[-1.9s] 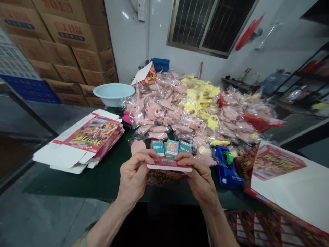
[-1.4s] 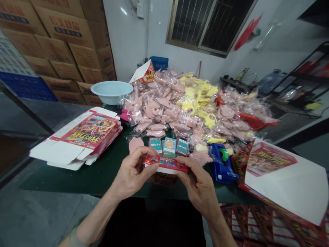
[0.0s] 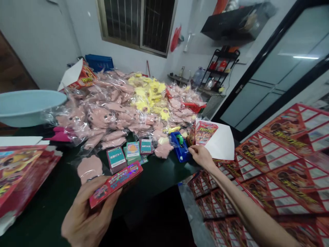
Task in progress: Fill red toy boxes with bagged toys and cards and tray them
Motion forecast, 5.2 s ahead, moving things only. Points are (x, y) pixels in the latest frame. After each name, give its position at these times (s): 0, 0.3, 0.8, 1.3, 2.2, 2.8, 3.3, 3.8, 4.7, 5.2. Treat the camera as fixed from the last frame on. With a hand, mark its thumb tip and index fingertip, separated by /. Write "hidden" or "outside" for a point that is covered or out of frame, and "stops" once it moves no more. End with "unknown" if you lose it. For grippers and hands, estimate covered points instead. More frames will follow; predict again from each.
red toy box: (116, 187) (117, 185) (115, 183) (119, 180) (116, 184) (118, 179) (121, 179) (292, 146) (236, 132) hidden
red and white cardboard display tray: (213, 141) (213, 141) (213, 141) (213, 141) (213, 141) (213, 141) (213, 141) (213, 141) (214, 147) (213, 150)
left hand: (117, 188)/(105, 179) (118, 187)/(105, 177) (118, 186)/(104, 175) (114, 187)/(103, 179) (114, 192)/(120, 183) (108, 192)/(117, 180) (115, 185)/(117, 177) (191, 171)/(194, 154) (204, 164)/(202, 161) (70, 165)/(78, 156)
right hand: (190, 149)/(190, 150) (187, 145)/(187, 147) (188, 154)/(189, 161) (139, 186)/(140, 200) (118, 190)/(123, 206) (118, 186)/(121, 199) (137, 191)/(139, 188) (243, 154)/(237, 147) (226, 134)/(224, 127) (155, 149)/(152, 148)

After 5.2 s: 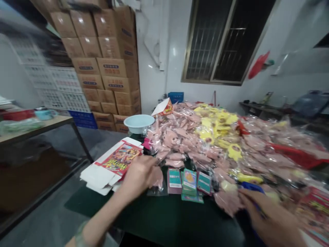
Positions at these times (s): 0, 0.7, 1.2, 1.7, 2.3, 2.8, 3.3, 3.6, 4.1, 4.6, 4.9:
red toy box: (121, 157) (119, 161) (176, 198) (192, 196) (200, 204) (203, 203) (209, 206) (211, 207) (211, 206) (212, 208) (212, 209)
left hand: (156, 169)/(160, 164) (122, 168)/(110, 152) (166, 197)/(166, 186) (184, 196)/(183, 185) (185, 182)/(189, 182) (188, 183)/(187, 187) (201, 191)/(200, 189) (200, 192)/(200, 194) (195, 195)/(203, 193) (192, 202)/(204, 197) (191, 201)/(202, 199)
right hand: (223, 193)/(219, 188) (120, 144)/(126, 143) (160, 172)/(169, 182) (210, 189)/(218, 183) (221, 203)/(219, 197) (225, 199)/(217, 192) (225, 203)/(219, 194) (230, 207)/(222, 201) (228, 208)/(223, 197) (223, 215)/(230, 203) (222, 215)/(232, 201)

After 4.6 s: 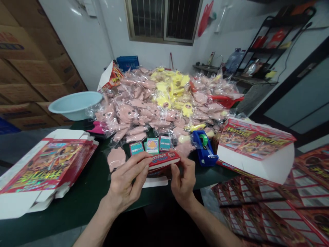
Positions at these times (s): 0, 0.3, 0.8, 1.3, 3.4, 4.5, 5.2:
red toy box: (161, 167) (160, 168) (159, 167) (165, 165) (154, 168) (153, 166) (155, 169)
left hand: (144, 170)/(153, 161) (143, 170)/(151, 164) (149, 174)/(154, 162) (162, 164)/(166, 159) (148, 168)/(141, 155) stops
right hand: (173, 166)/(176, 155) (171, 167)/(176, 154) (171, 170)/(172, 159) (171, 169)/(178, 152) (214, 145)/(214, 147) (201, 158)/(200, 163) (198, 158)/(196, 158)

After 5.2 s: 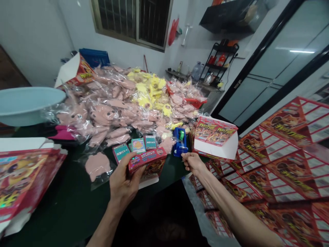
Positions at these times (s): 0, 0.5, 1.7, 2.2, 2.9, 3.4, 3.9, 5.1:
red toy box: (148, 165) (147, 167) (151, 167) (153, 168) (152, 166) (153, 163) (154, 161) (143, 172)
left hand: (141, 164)/(134, 153) (141, 166)/(136, 156) (144, 170)/(154, 157) (146, 165)/(152, 160) (144, 169)/(153, 160) (150, 161)/(154, 160) (149, 161)/(156, 163) (126, 181)/(123, 165)
right hand: (181, 151)/(179, 152) (176, 160)/(177, 166) (145, 177)/(152, 185) (161, 180)/(161, 178) (159, 162)/(157, 153) (158, 160)/(156, 152) (157, 159)/(155, 151) (161, 177)/(161, 164)

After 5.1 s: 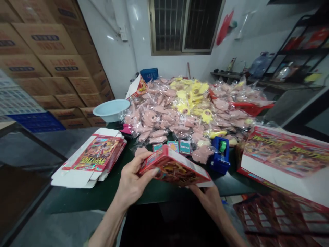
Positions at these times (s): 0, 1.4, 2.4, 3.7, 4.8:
red toy box: (174, 169) (159, 184) (160, 188) (145, 185) (133, 181)
pink toy in clear bag: hidden hidden (161, 165) (141, 182) (131, 177)
left hand: (160, 171)/(158, 158) (161, 170)/(158, 162) (161, 188)/(155, 171) (149, 189)/(142, 188) (137, 183)/(130, 180)

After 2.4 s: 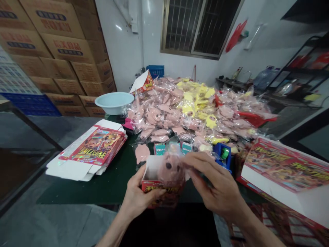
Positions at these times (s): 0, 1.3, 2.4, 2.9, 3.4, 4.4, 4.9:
red toy box: (163, 189) (148, 184) (134, 178) (134, 178) (133, 177) (154, 175) (154, 175)
pink toy in clear bag: (171, 167) (147, 182) (133, 174) (132, 174) (131, 173) hidden hidden
small bunch of printed cards: hidden hidden (186, 149) (175, 147) (174, 148) (200, 141) hidden
left hand: (165, 189)/(159, 171) (152, 189)/(144, 187) (139, 181)/(131, 176) (139, 182)/(131, 176) (138, 182)/(130, 176) (152, 181)/(149, 176) (159, 182)/(156, 169)
right hand: (191, 173)/(179, 162) (154, 193)/(153, 180) (186, 154)/(189, 159) (179, 144)/(176, 144) (175, 154)/(175, 151) (203, 139)/(210, 124) (156, 176)/(158, 159)

